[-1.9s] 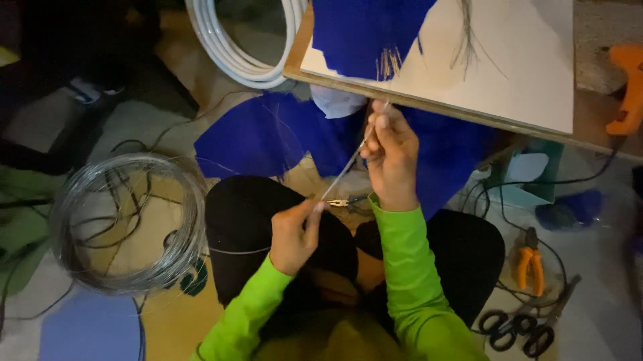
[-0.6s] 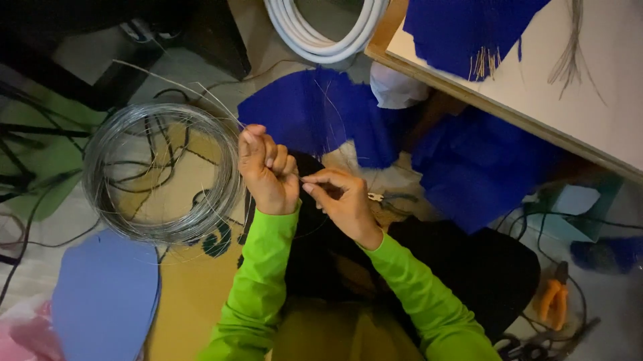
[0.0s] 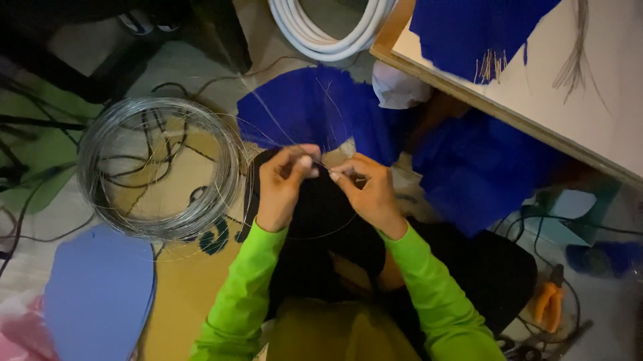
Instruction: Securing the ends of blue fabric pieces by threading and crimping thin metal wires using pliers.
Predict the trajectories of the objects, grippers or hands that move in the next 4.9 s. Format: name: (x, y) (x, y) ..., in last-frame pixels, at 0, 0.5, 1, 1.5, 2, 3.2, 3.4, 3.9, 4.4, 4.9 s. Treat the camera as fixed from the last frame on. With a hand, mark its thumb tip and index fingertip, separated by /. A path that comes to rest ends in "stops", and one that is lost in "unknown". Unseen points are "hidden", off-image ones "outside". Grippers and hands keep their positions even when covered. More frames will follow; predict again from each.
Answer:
blue-handled needle-nose pliers: hidden hidden (383, 196) (381, 201) (396, 187) (357, 208) (357, 211) (360, 225) (343, 231) (333, 221)
thin metal wire strands: (301, 150) (306, 177) (312, 180) (315, 175) (296, 190) (294, 193) (294, 195) (295, 198) (299, 179) (298, 192)
left hand: (309, 156)/(314, 151) (326, 178)/(327, 181) (314, 177)/(315, 182) (321, 171)/(323, 172) (293, 189)/(295, 189) (297, 189)/(298, 188) (299, 193)/(300, 192) (298, 193)/(302, 194) (300, 175)/(304, 175) (300, 189)/(304, 190)
right hand: (332, 175)/(331, 172) (337, 185)/(335, 183) (388, 209)/(392, 196) (389, 210)/(388, 197) (391, 205)/(400, 200) (350, 224)/(363, 226) (340, 233)/(363, 224) (353, 253)/(358, 256) (341, 262)/(335, 250) (330, 259)/(329, 237)

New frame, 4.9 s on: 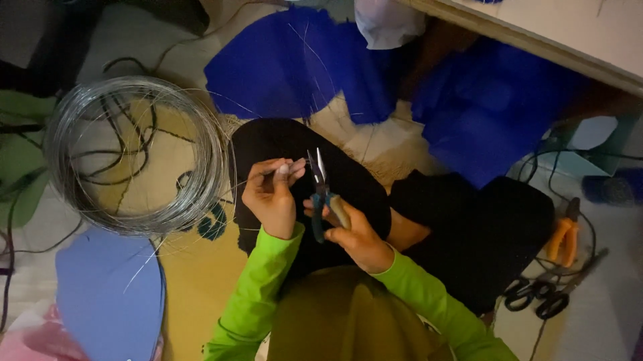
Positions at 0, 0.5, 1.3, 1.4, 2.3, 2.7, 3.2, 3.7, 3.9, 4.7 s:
blue-handled needle-nose pliers: (323, 193) (325, 177) (317, 179) (317, 179) (318, 177) (330, 179) (346, 178) (358, 195) (375, 188) (464, 183)
thin metal wire strands: (278, 169) (281, 175) (281, 182) (281, 182) (283, 184) (292, 186) (308, 178) (312, 177) (317, 174) (302, 150)
left hand: (280, 164)/(284, 166) (277, 173)/(279, 175) (278, 176)/(280, 178) (279, 177)/(281, 180) (282, 179)/(284, 180) (294, 179)/(296, 182) (315, 172)/(323, 179) (322, 174)/(325, 179) (325, 168)/(327, 170) (322, 171)/(325, 171)
right hand: (325, 237)/(320, 214) (331, 217)/(325, 199) (323, 220)/(320, 208) (322, 220)/(319, 209) (308, 207)/(313, 198) (311, 199)/(317, 202) (331, 196)/(352, 208) (345, 209)/(353, 218) (365, 194)/(361, 204) (447, 211)/(429, 207)

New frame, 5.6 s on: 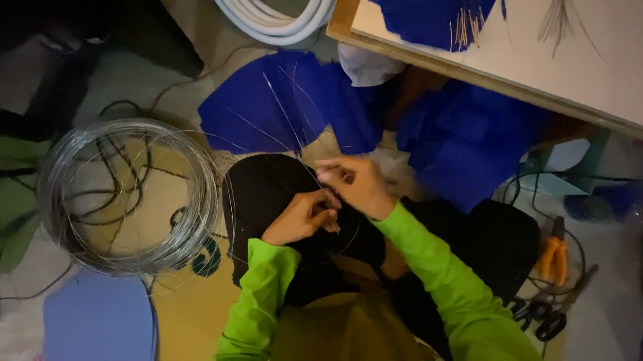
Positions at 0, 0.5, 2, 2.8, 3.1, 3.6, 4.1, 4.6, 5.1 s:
blue-handled needle-nose pliers: (383, 191) (360, 184) stops
thin metal wire strands: (318, 172) (325, 122) (297, 124) (318, 103) (321, 100) (331, 99) (369, 104) (444, 172) (318, 225)
left hand: (333, 212)/(338, 211) (329, 211)/(335, 205) (332, 221)/(336, 225) (335, 224)/(338, 230) (337, 227)/(339, 232) (337, 224)/(339, 228) (318, 203)/(324, 200) (336, 243)/(329, 242) (278, 244)/(275, 224)
right hand: (321, 177)/(320, 164) (324, 127)/(322, 128) (301, 112)/(287, 116) (321, 93)/(313, 94) (320, 89)/(316, 88) (332, 86)/(328, 85) (365, 108)/(363, 98) (442, 172)/(440, 167) (316, 235)/(311, 236)

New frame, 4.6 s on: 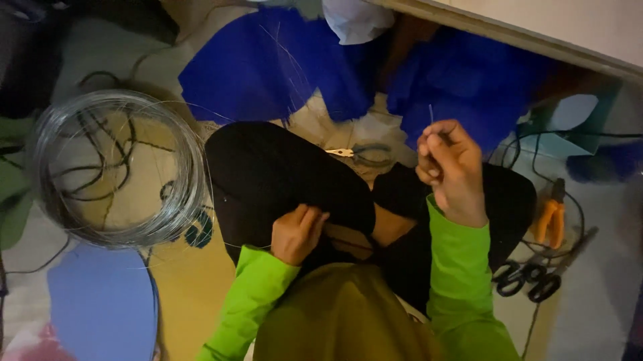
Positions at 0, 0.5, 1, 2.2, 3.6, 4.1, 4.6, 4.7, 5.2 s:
thin metal wire strands: (433, 135) (307, 198) (310, 198) (337, 188) (369, 166) (359, 161) (382, 157) (370, 153) (376, 134)
left hand: (326, 215)/(319, 214) (261, 219)/(257, 198) (303, 216)/(303, 207) (326, 201)/(329, 192) (291, 179)/(297, 182) (271, 165)/(277, 164) (366, 173)/(379, 163) (357, 158)/(366, 152) (369, 150)/(377, 141)
right hand: (431, 135)/(429, 130) (305, 208)/(301, 209) (312, 179)/(313, 179) (345, 178)/(352, 171) (459, 147)/(465, 149) (466, 155)/(473, 156) (413, 131)/(414, 118) (443, 122)/(413, 81) (398, 118)/(395, 111)

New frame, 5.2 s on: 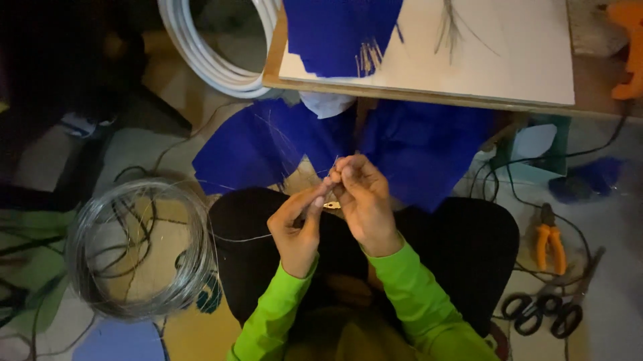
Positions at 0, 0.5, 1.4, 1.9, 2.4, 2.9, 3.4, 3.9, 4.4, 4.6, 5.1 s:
thin metal wire strands: (328, 182) (336, 189) (338, 192) (326, 184) (286, 183) (267, 190) (172, 171) (144, 181) (226, 179) (247, 181) (264, 220)
left hand: (323, 194)/(327, 187) (333, 201)/(339, 195) (333, 206)/(340, 200) (313, 199)/(325, 212) (275, 200)/(289, 206) (245, 228)/(255, 233) (171, 162)/(192, 175) (125, 177)/(131, 178) (214, 179)/(229, 175) (243, 178)/(256, 178) (285, 223)/(283, 229)
right hand: (344, 168)/(341, 163) (341, 177)/(341, 169) (342, 175)/(346, 175) (334, 155)/(337, 156) (302, 137)/(305, 137) (307, 112)/(306, 112) (217, 162)/(199, 148) (238, 216)/(225, 204) (275, 201)/(272, 203) (286, 201)/(285, 208) (293, 227)/(293, 229)

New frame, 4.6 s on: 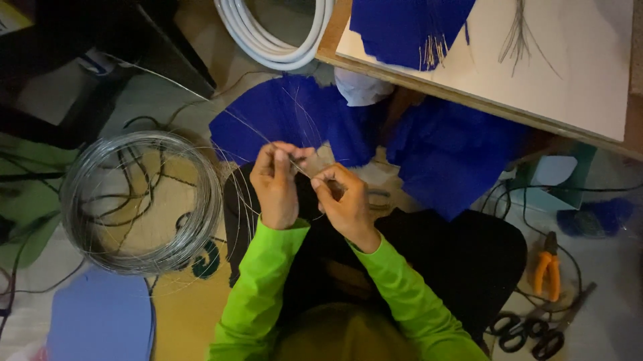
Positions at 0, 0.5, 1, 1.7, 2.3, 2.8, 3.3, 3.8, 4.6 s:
blue-handled needle-nose pliers: (376, 199) (376, 199) (357, 193) (371, 192) (303, 237) (305, 232) (304, 223) stops
thin metal wire strands: (281, 150) (284, 195) (275, 207) (260, 198) (268, 205) (269, 207) (274, 218) (275, 221) (275, 226)
left hand: (277, 147)/(291, 149) (305, 202)/(302, 208) (285, 207)/(289, 210) (260, 194)/(264, 195) (273, 202)/(274, 202) (272, 203)/(273, 202) (281, 213)/(282, 212) (282, 215)/(283, 213) (282, 218)/(283, 217)
right hand: (316, 179)/(314, 186) (312, 207)/(312, 210) (356, 197)/(358, 191) (372, 205)/(381, 202) (312, 274)/(302, 254) (314, 268)/(305, 251) (311, 263)/(309, 251) (309, 256)/(305, 245) (307, 253)/(306, 238)

